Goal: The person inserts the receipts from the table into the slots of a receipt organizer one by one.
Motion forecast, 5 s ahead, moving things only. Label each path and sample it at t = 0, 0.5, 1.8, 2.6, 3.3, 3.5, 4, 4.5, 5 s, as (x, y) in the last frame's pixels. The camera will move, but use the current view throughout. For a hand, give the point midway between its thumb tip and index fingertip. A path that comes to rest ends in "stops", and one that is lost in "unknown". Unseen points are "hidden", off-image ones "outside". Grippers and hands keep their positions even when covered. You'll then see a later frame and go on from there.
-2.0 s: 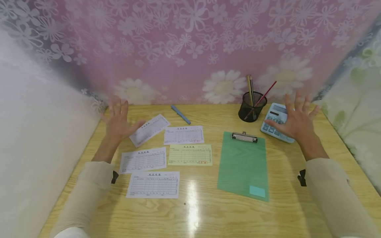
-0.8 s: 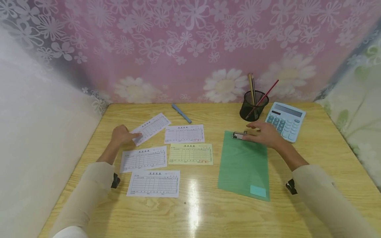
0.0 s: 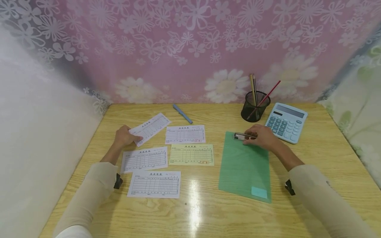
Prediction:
white paper receipt: (150, 129) (146, 125) (154, 106) (225, 144) (239, 151) (242, 153) stops
left hand: (141, 136) (137, 129) (142, 110) (208, 140) (223, 150) (227, 151) stops

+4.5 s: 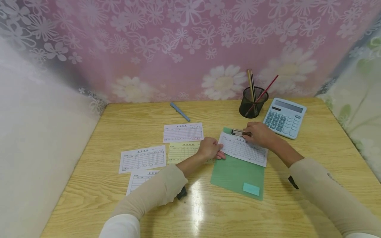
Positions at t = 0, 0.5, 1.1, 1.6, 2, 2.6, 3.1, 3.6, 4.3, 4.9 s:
left hand: (227, 148) (226, 147) (227, 147) (226, 147) (226, 146) (228, 143) (228, 142) (209, 132) (172, 132) (172, 135)

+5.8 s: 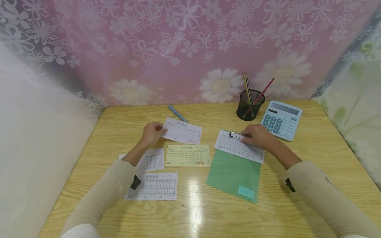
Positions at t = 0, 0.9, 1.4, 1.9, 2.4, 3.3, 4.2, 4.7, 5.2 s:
pale pink receipt with red writing: (182, 131) (212, 130) (234, 150) (236, 150) (238, 150) (239, 148) (240, 145) stops
left hand: (171, 129) (196, 124) (217, 142) (221, 150) (222, 151) (225, 151) (226, 149) (212, 144) (179, 141)

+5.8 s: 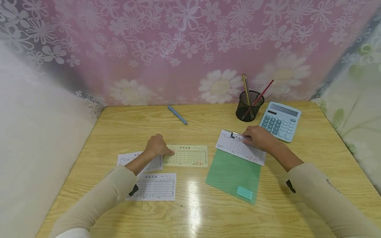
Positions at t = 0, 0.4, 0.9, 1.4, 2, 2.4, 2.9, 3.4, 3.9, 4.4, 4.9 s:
yellow paper receipt: (186, 156) (186, 156) (185, 155) (184, 147) (181, 140) (182, 133) (214, 137) (231, 149) (239, 151) stops
left hand: (174, 153) (173, 153) (173, 150) (175, 142) (173, 140) (175, 132) (202, 133) (218, 144) (225, 150) stops

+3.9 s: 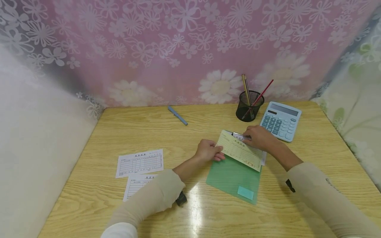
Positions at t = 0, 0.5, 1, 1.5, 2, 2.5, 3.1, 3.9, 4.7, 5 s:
white paper receipt: (140, 163) (140, 163) (140, 163) (140, 163) (140, 163) (140, 163) (140, 163) (141, 163) (144, 159) (141, 148)
left hand: (225, 150) (228, 151) (228, 151) (229, 150) (229, 149) (221, 148) (153, 141) (130, 167) (132, 165) (129, 153)

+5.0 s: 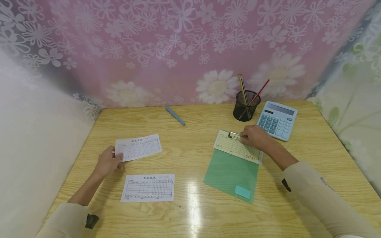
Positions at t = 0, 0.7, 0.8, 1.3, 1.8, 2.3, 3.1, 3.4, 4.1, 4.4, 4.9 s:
white paper receipt: (138, 147) (145, 149) (146, 143) (179, 138) (219, 147) (231, 154) (238, 152) (238, 150) (238, 147) stops
left hand: (126, 153) (130, 148) (131, 144) (162, 134) (202, 143) (215, 150) (223, 149) (224, 149) (223, 148) (223, 147) (210, 146)

